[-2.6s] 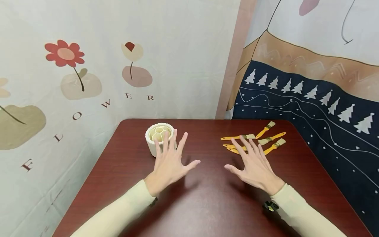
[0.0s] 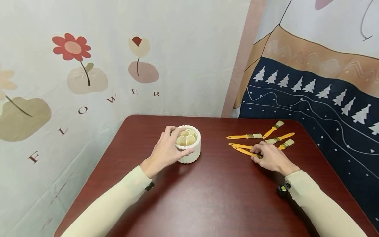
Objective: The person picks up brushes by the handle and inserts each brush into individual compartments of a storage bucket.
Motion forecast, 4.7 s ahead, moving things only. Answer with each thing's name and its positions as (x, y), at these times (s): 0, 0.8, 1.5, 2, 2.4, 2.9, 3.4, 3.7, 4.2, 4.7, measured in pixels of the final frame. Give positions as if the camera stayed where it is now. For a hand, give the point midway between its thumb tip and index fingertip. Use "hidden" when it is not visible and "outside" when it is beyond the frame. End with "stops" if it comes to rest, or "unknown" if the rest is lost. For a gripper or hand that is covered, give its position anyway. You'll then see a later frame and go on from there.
white ribbed storage bucket: (188, 144) (202, 149) (209, 151) stops
yellow-handled paintbrush: (249, 153) (248, 153) (247, 153) (245, 149) (245, 141) (247, 135) (246, 132) (244, 130) (231, 135) (220, 141)
left hand: (184, 140) (198, 147) (205, 149) stops
right hand: (247, 157) (247, 157) (246, 156) (243, 152) (242, 144) (244, 134) (243, 131) (241, 127) (225, 132) (215, 144)

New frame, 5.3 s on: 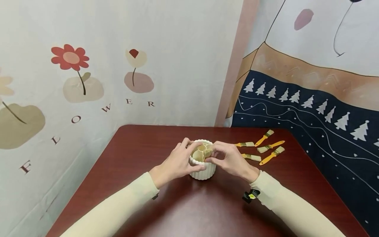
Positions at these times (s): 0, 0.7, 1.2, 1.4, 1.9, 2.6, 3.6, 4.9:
yellow-handled paintbrush: (246, 156) (246, 156) (246, 156) (246, 156) (246, 156) (242, 153) (243, 154) (241, 149)
left hand: (199, 156) (199, 156) (198, 156) (199, 155) (196, 156) (194, 156) (192, 153) (193, 156)
right hand: (201, 159) (204, 160) (213, 155) (220, 153) (232, 151) (241, 156) (242, 157) (239, 151)

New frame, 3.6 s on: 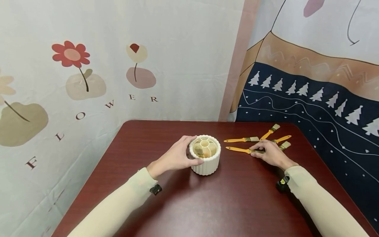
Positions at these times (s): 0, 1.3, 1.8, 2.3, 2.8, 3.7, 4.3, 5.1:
yellow-handled paintbrush: (246, 151) (243, 146) (245, 142) (247, 138) (245, 135) (242, 134) (232, 133) (222, 136)
right hand: (246, 152) (243, 146) (244, 141) (245, 137) (244, 133) (241, 127) (231, 127) (220, 132)

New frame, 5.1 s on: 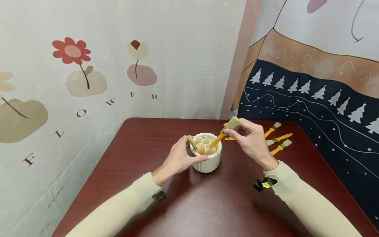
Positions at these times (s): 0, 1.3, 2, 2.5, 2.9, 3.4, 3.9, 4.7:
yellow-handled paintbrush: (224, 134) (218, 147) (214, 149) (211, 153) (207, 154) (196, 147) stops
right hand: (221, 129) (210, 144) (205, 150) (203, 151) (203, 150) (210, 148) (219, 142) (230, 135)

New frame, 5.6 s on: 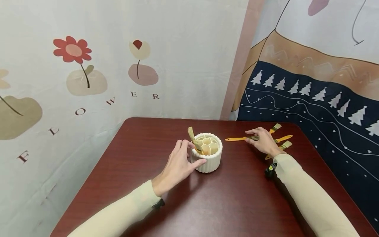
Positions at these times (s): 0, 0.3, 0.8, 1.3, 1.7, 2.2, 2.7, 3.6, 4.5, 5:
yellow-handled paintbrush: (243, 139) (243, 139) (244, 139) (244, 139) (245, 139) (245, 135) (246, 132) (244, 131) stops
right hand: (241, 137) (241, 137) (242, 138) (244, 140) (244, 140) (242, 137) (243, 132) (239, 129) stops

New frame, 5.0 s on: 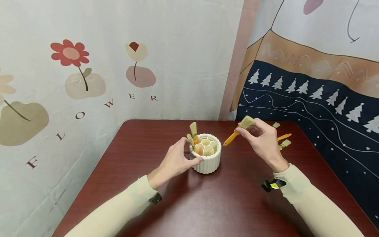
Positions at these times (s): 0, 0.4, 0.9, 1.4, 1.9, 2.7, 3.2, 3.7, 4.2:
yellow-handled paintbrush: (239, 130) (232, 131) (223, 136) (217, 141) (214, 143) (211, 147) (209, 149) (206, 151) (200, 150)
right hand: (235, 127) (228, 130) (219, 135) (211, 140) (209, 144) (205, 151) (204, 153) (205, 154) (219, 151)

